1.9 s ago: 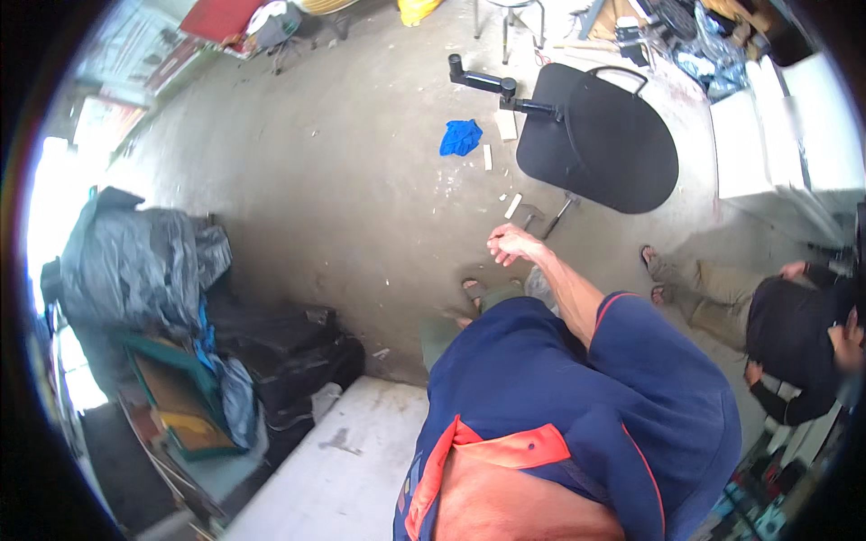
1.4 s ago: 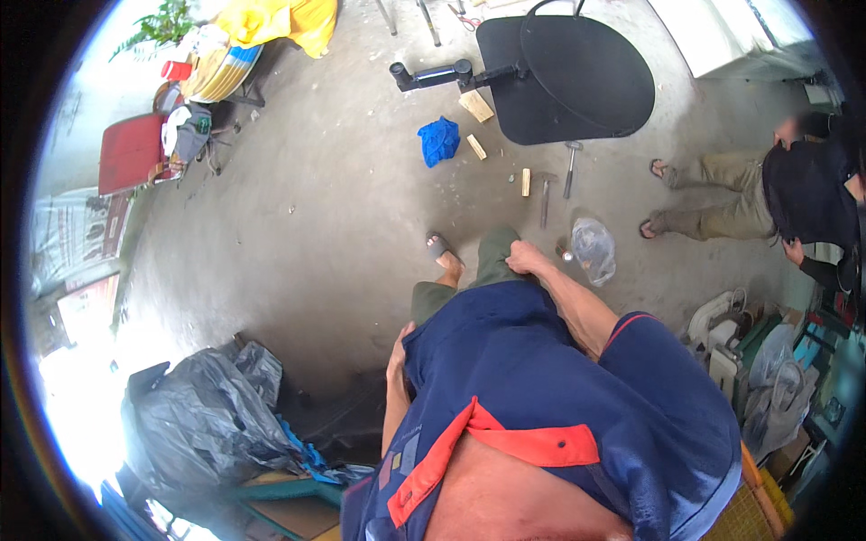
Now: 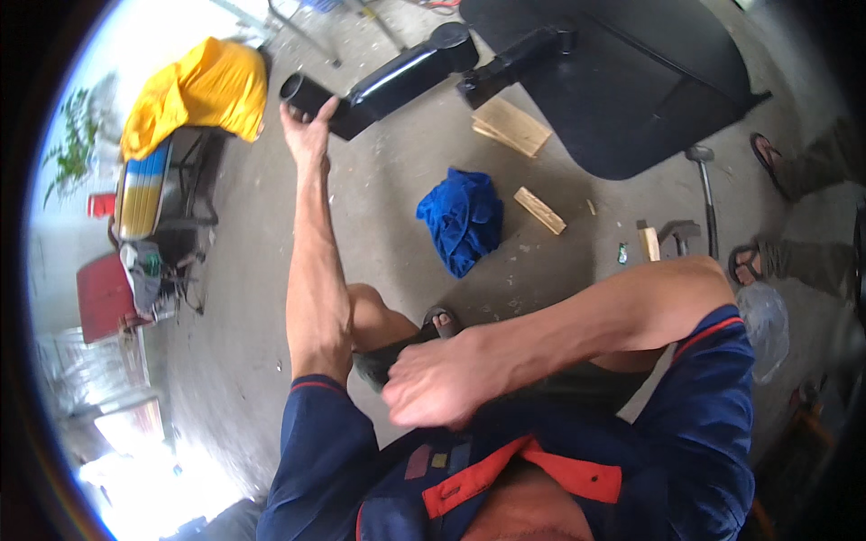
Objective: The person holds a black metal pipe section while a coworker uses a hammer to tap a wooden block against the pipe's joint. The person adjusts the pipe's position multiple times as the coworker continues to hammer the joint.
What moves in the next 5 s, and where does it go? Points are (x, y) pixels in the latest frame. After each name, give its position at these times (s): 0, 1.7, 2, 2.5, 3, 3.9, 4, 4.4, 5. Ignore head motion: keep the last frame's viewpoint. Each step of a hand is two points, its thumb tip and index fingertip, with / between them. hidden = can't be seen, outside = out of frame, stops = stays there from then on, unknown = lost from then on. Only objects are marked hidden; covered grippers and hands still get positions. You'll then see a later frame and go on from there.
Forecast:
black jointed metal pipe: (401, 80) (436, 104) (452, 108) (449, 102) stops
left hand: (335, 98)/(287, 98) (333, 121)/(325, 107) (347, 121)/(340, 105) (343, 113)/(332, 98) stops
right hand: (428, 420)/(426, 410) (376, 389)/(364, 387) stops

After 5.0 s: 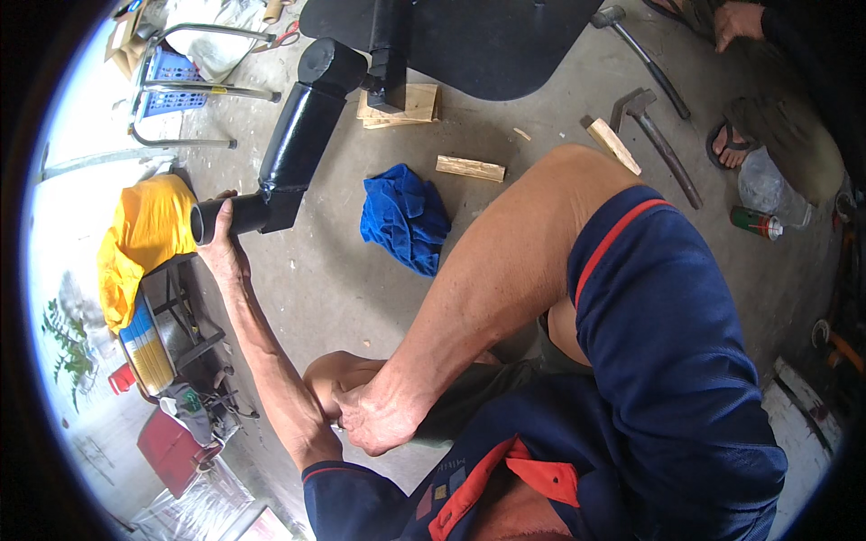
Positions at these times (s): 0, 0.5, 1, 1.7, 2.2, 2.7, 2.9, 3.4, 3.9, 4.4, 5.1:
black jointed metal pipe: (302, 134) (303, 133) (301, 134) (280, 140) (279, 138) (283, 137) (287, 137) stops
left hand: (229, 203)/(214, 196) (229, 203)/(218, 195) (227, 201)/(213, 199) (209, 204)/(199, 206) (219, 195)/(201, 203) (224, 212)/(207, 206) (225, 216)/(210, 209) stops
right hand: (391, 425)/(380, 426) (381, 378)/(380, 366) (412, 59)/(413, 46) (335, 91)/(332, 76) (347, 82)/(345, 69) (384, 96)/(373, 87) (385, 96)/(373, 87) (376, 90)/(372, 82) (403, 83)/(391, 81) (405, 85)/(395, 86) (310, 67)/(320, 51)

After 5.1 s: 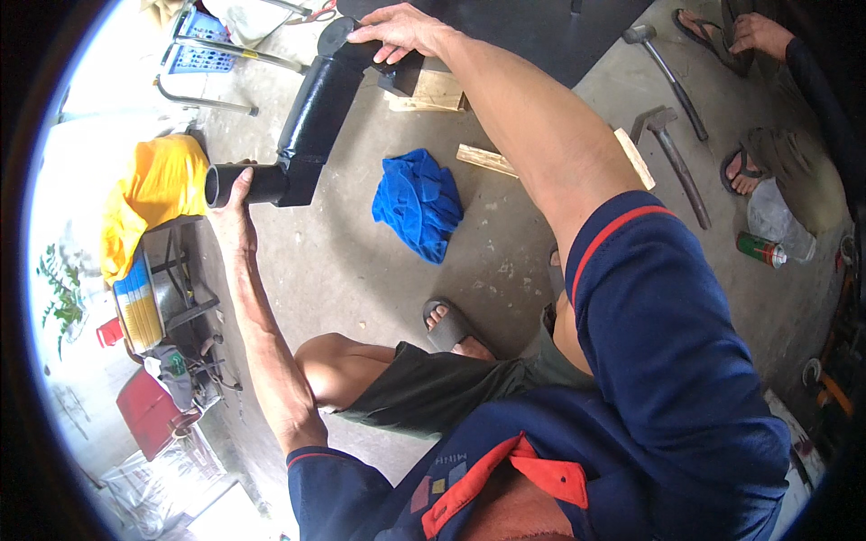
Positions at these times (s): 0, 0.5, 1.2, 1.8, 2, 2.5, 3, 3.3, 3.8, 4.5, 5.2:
black jointed metal pipe: (319, 108) (319, 108) (318, 108) (317, 112) (315, 116) (318, 115) (320, 111) (320, 110) (320, 109) (307, 106) (317, 82)
left hand: (247, 172)/(232, 164) (245, 172)/(230, 164) (248, 173)/(232, 165) (252, 170)/(243, 164) (255, 169)/(244, 163) (256, 168)/(244, 163) (258, 167)/(244, 164) (259, 167)/(247, 164) (260, 175)/(246, 167) (244, 175)/(229, 169) (262, 134)/(232, 129)
right hand: (347, 40)/(358, 27) (359, 29)/(361, 27) (396, 39)/(398, 44) (429, 59)/(431, 63) (431, 59)/(436, 65) (441, 63)/(436, 65) (439, 62)/(436, 64) (438, 60)/(437, 63) (436, 62)/(430, 63) (361, 56)/(362, 13) (369, 63)/(366, 25)

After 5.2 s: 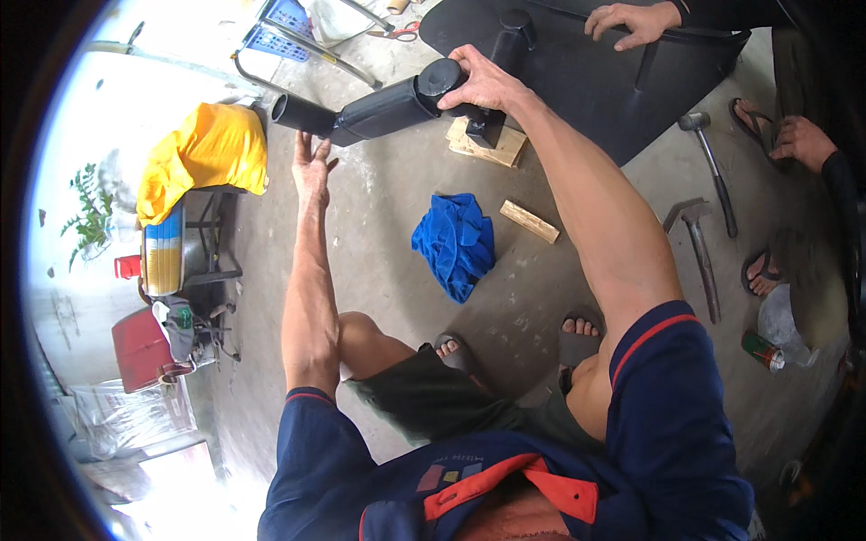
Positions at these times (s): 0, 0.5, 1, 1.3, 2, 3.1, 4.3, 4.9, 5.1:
black jointed metal pipe: (388, 108) (380, 88) (389, 60) (389, 56) (399, 69) (400, 90) (365, 121) (372, 119) (372, 118)
left hand: (327, 142)/(300, 127) (375, 139)/(365, 117) (403, 102)/(406, 65) (394, 74)/(399, 62) (396, 91)/(371, 59) (404, 113)/(398, 62) (391, 120)/(350, 109) (397, 117)/(358, 112) (396, 116)/(357, 113)
right hand: (440, 106)/(444, 65) (425, 109)/(438, 63) (447, 103)/(449, 62) (434, 71)/(449, 44) (451, 58)/(453, 57) (459, 112)/(466, 73) (494, 115)/(499, 104) stops

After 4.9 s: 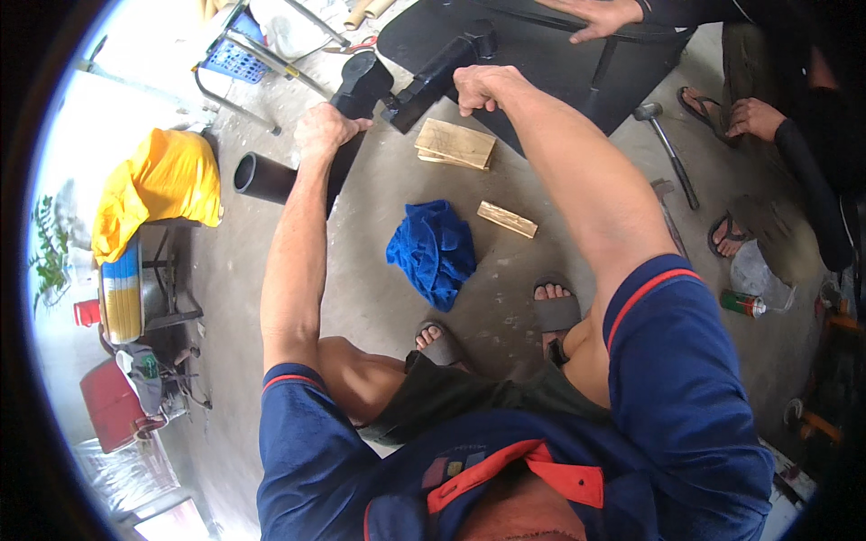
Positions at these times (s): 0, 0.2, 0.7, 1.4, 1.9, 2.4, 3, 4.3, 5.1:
left hand: (370, 126)/(328, 123) (368, 125)/(327, 123) (367, 124)/(323, 123) (364, 134)/(327, 119) (376, 144)/(354, 106) (377, 142)/(354, 105) (375, 141)/(351, 107) (373, 140)/(351, 107) (373, 140)/(346, 98)
right hand: (469, 114)/(472, 105) (466, 115)/(468, 105) (464, 113)/(473, 106) (466, 115)/(469, 106) (465, 113)/(470, 104) (448, 67)/(433, 45) (461, 91)/(456, 94) (469, 96)/(468, 99) (466, 95)/(466, 97)

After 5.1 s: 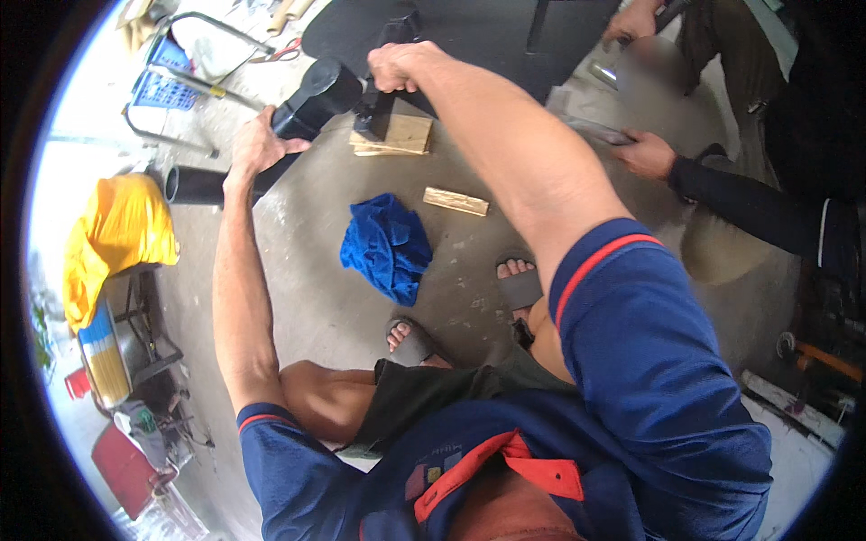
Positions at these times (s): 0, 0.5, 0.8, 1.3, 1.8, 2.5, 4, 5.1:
black jointed metal pipe: (287, 130) (291, 126) (295, 124) (290, 126) (291, 128) (292, 126) (280, 145) (288, 154)
left hand: (305, 147)/(271, 109) (310, 144)/(278, 114) (313, 144)/(280, 112) (310, 142)/(278, 106) (311, 141)/(279, 103) (312, 143)/(279, 110) (194, 154)/(183, 139) (217, 203)/(200, 183)
right hand: (392, 82)/(393, 83) (394, 65)/(398, 70) (403, 55)/(406, 57) (415, 70)/(422, 72) (409, 60)/(412, 61) (407, 61)/(407, 62) (250, 74)/(260, 50) (319, 199)/(333, 190)

